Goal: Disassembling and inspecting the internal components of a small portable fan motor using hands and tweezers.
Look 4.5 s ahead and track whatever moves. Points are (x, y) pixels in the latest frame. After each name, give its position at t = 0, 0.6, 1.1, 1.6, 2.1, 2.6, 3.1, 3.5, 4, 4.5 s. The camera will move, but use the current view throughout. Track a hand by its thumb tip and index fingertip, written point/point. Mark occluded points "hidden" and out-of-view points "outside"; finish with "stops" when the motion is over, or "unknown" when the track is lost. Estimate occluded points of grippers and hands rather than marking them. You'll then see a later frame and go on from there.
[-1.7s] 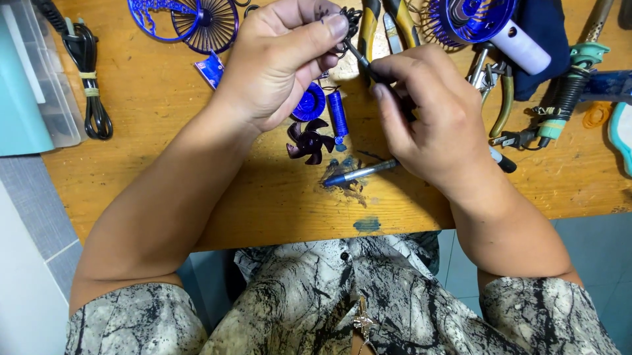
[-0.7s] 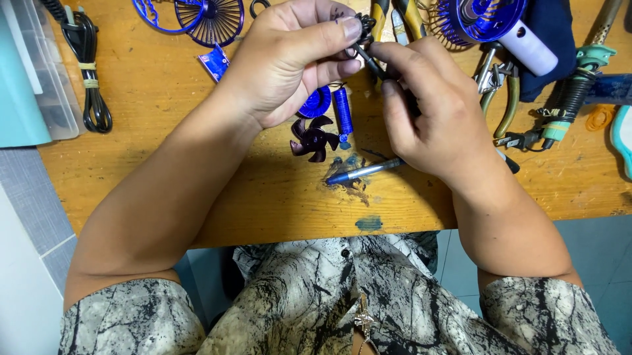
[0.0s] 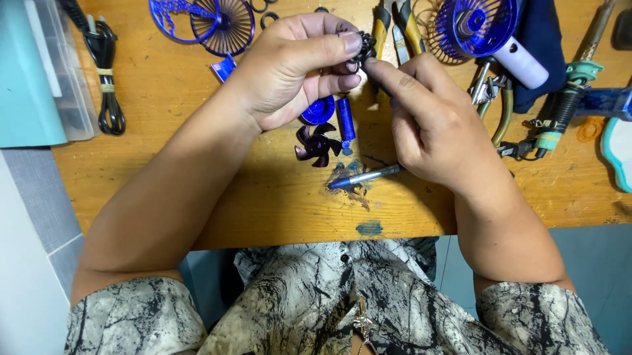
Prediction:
black tweezers: (381, 86) (379, 86) (391, 85) (390, 84) (389, 86) (393, 91) stops
bunch of black rubber O-rings: (362, 50) (365, 60) (365, 52) (368, 53) (368, 51) (370, 53) (371, 62) (370, 62) (370, 53) (367, 61)
left hand: (353, 45)/(353, 40) (359, 55)/(362, 49) (353, 43)/(360, 40) (364, 53)/(360, 42) (365, 51)/(360, 42) (371, 57)/(367, 44) (372, 69)/(369, 52) (362, 60)/(363, 51) (358, 45)/(363, 37) (365, 56)/(363, 48)
right hand: (408, 104)/(375, 59) (405, 105)/(374, 66) (407, 96)/(388, 69) (403, 94)/(384, 68) (397, 92)/(379, 66) (390, 96)/(374, 67) (386, 97)/(378, 78) (387, 97)/(379, 81) (393, 91)/(385, 76) (387, 95)/(380, 79)

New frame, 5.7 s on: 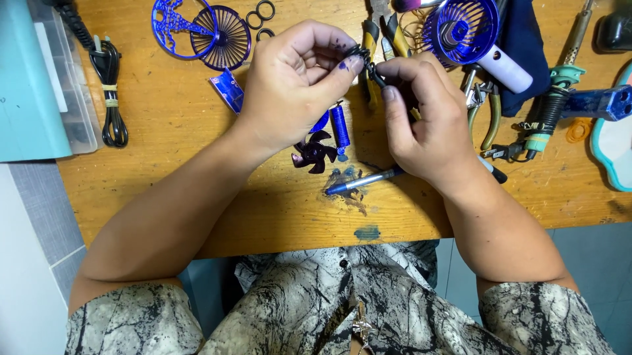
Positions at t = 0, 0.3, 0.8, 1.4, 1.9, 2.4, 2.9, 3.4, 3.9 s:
black tweezers: (380, 82) (382, 83) (379, 86) (387, 99) (390, 95) (386, 98) (384, 97) (394, 89) (406, 64)
bunch of black rubber O-rings: (364, 61) (367, 63) (362, 67) (363, 78) (368, 85) (373, 94) (374, 93) (386, 85) (400, 61)
left hand: (360, 65)/(354, 49) (360, 68)/(360, 54) (364, 82)/(373, 45) (361, 88)/(370, 63) (363, 99)/(373, 75) (365, 104)/(378, 82) (367, 105)/(380, 84) (362, 87)/(360, 19) (316, 41)/(323, 31)
right hand: (392, 87)/(384, 70) (392, 86)/(386, 68) (389, 89)/(384, 72) (377, 99)/(383, 80) (375, 101)/(387, 81) (375, 105)/(394, 86) (372, 102)/(389, 82) (379, 95)/(404, 68) (395, 71)/(421, 50)

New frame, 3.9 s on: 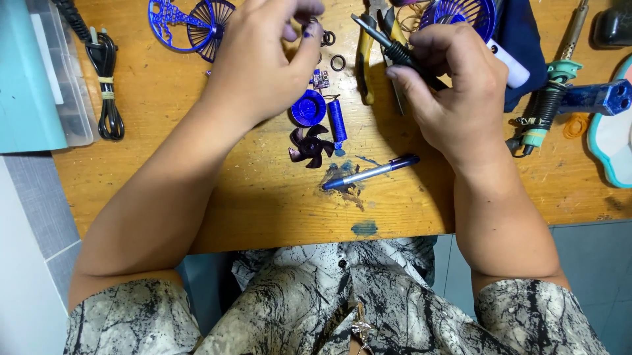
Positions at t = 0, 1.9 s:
black tweezers: (403, 55) (390, 58)

